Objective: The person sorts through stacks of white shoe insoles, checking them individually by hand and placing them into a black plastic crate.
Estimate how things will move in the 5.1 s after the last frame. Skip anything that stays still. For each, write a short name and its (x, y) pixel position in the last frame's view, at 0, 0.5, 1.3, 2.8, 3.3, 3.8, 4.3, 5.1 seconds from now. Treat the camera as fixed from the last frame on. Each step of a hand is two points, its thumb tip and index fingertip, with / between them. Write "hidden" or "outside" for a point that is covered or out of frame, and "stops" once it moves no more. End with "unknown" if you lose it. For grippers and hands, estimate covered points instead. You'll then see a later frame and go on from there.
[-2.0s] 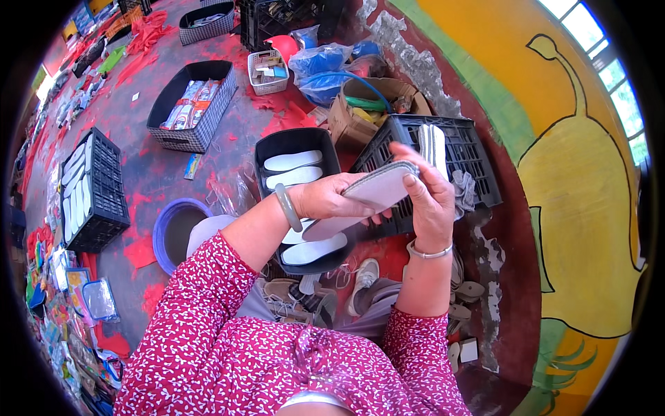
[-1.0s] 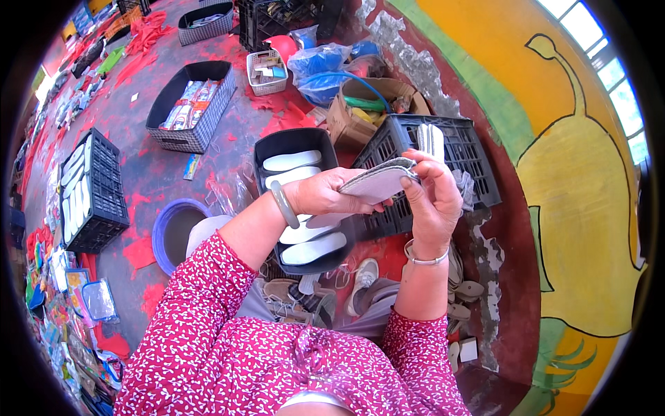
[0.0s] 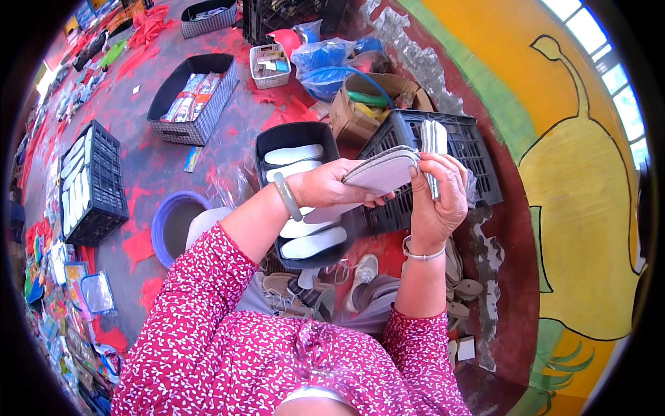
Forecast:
stack of white insoles: (366, 182) (365, 186) (368, 182) (362, 170) (328, 139) (337, 137) (339, 152) (296, 183)
left hand: (372, 197)/(394, 177) (375, 200)/(393, 186) (372, 196)/(390, 183) (374, 152)/(384, 144) (329, 117)/(339, 112) (344, 128)/(351, 121) (345, 134)/(348, 127) (204, 90)/(208, 81)
right hand: (411, 169)/(421, 165) (411, 168)/(421, 164) (414, 170)/(420, 155) (426, 154)/(399, 139) (350, 182)/(372, 150) (347, 188)/(370, 156) (340, 186)/(365, 151) (322, 198)/(322, 185)

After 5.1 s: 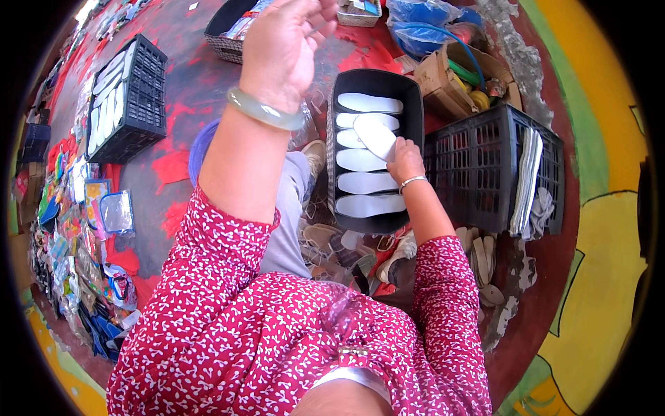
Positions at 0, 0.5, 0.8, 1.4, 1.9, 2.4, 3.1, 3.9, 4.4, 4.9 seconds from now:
stack of white insoles: (377, 138) (367, 146) (367, 136) (366, 138) (368, 139) (372, 139) (444, 175) stops
stack of white insoles: (532, 181) (532, 181) (532, 181) (532, 181) (532, 181) (532, 181) (532, 181) (532, 181) (538, 178) (569, 182)
left hand: outside (347, 25)/(367, 19) (344, 29)/(362, 26) (353, 33)/(369, 35) (356, 35)/(371, 37) (360, 40)/(377, 41) (425, 64)/(420, 83) (478, 116)/(475, 133) (492, 137)/(488, 153) (490, 141)/(488, 151)
right hand: (395, 160)/(400, 146) (387, 153)/(387, 149) (378, 137)/(378, 132) (372, 135)/(373, 131) (361, 149)/(362, 134) (358, 155)/(359, 145) (488, 154)/(491, 140) (514, 198)/(526, 196) (530, 205)/(536, 203) (557, 216)/(566, 210)

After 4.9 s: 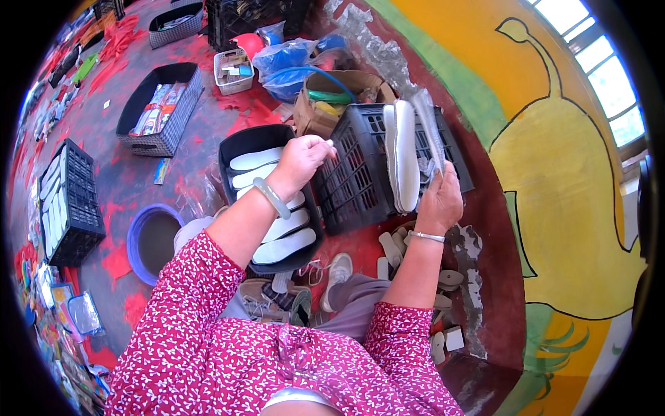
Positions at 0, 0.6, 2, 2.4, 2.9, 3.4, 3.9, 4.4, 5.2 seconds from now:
stack of white insoles: (432, 135) (429, 148) (279, 136) (278, 140) (278, 145) (295, 147) (300, 155) (288, 145) (285, 145)
left hand: (330, 144)/(335, 153) (406, 154)/(405, 142) (281, 121)/(296, 97) (292, 138)/(291, 116) (274, 102)/(263, 88) (242, 91)/(254, 97) (252, 99)/(279, 101) (242, 91)/(269, 92) (280, 115)/(288, 119)
right hand: (440, 173)/(448, 161) (443, 180)/(448, 171) (308, 168)/(300, 162) (290, 191)/(301, 146) (308, 191)/(302, 154) (334, 172)/(332, 161) (361, 160)/(342, 157) (333, 167)/(324, 157) (299, 182)/(304, 159)

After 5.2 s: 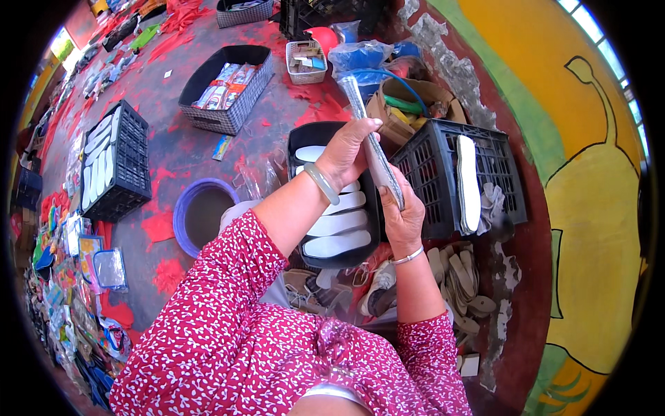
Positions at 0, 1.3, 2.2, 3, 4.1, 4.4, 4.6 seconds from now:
stack of white insoles: (374, 149) (370, 163) (355, 143) (356, 147) (365, 140) (365, 144) (368, 145)
left hand: (375, 118)/(378, 124) (366, 131)/(373, 111) (348, 116)/(356, 121) (356, 120)/(366, 130) (372, 133)/(378, 122) (354, 107)/(356, 94) (349, 106)/(350, 84)
right hand: (382, 187)/(390, 166) (399, 199)/(391, 181) (379, 196)/(410, 160) (381, 195)/(388, 169) (390, 196)/(386, 169) (397, 193)/(390, 174) (403, 192)/(397, 176)

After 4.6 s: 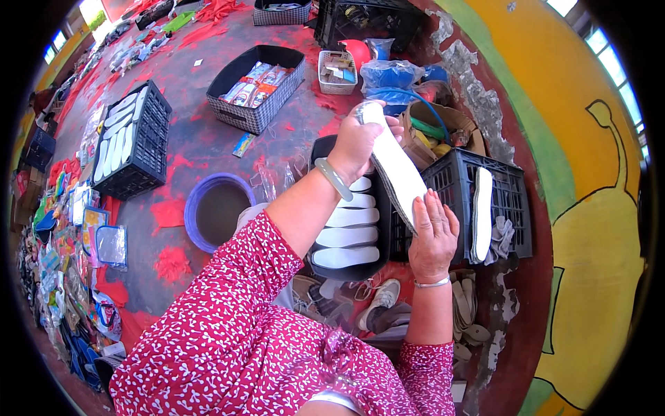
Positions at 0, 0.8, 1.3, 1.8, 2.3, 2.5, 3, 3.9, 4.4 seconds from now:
left hand: (382, 126)/(385, 105) (385, 104)/(399, 107) (373, 102)/(380, 112) (366, 102)/(374, 108) (369, 112)/(376, 116) (378, 107)/(390, 108) (361, 95)/(379, 102) (395, 122)/(410, 130) (395, 126)/(414, 135)
right hand: (422, 216)/(419, 200) (424, 213)/(414, 198) (416, 212)/(406, 204) (431, 207)/(407, 200) (429, 208)/(407, 204) (425, 208)/(408, 202) (430, 209)/(415, 199) (423, 205)/(410, 194) (421, 211)/(407, 190)

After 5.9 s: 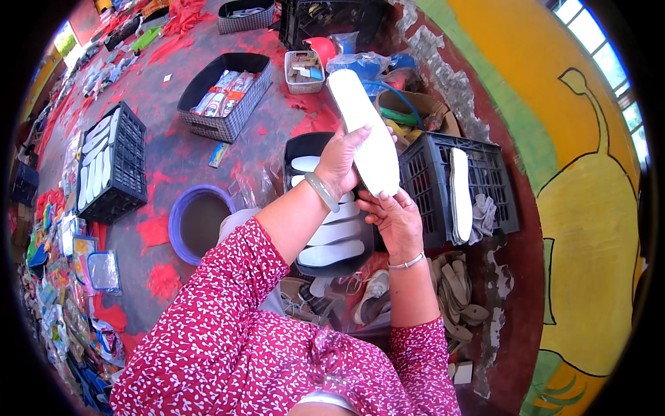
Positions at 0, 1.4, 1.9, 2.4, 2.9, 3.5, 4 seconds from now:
stack of white insoles: (367, 133) (368, 134) (370, 143) (369, 149) (364, 150) (374, 144) (377, 143)
left hand: (372, 127)/(375, 116) (379, 137)/(380, 121) (384, 140)/(383, 112) (365, 120)/(365, 97) (352, 109)/(352, 89) (384, 154)/(388, 123) (382, 141)/(390, 117)
right hand: (385, 190)/(376, 182) (396, 187)/(377, 179) (389, 193)/(375, 188) stops

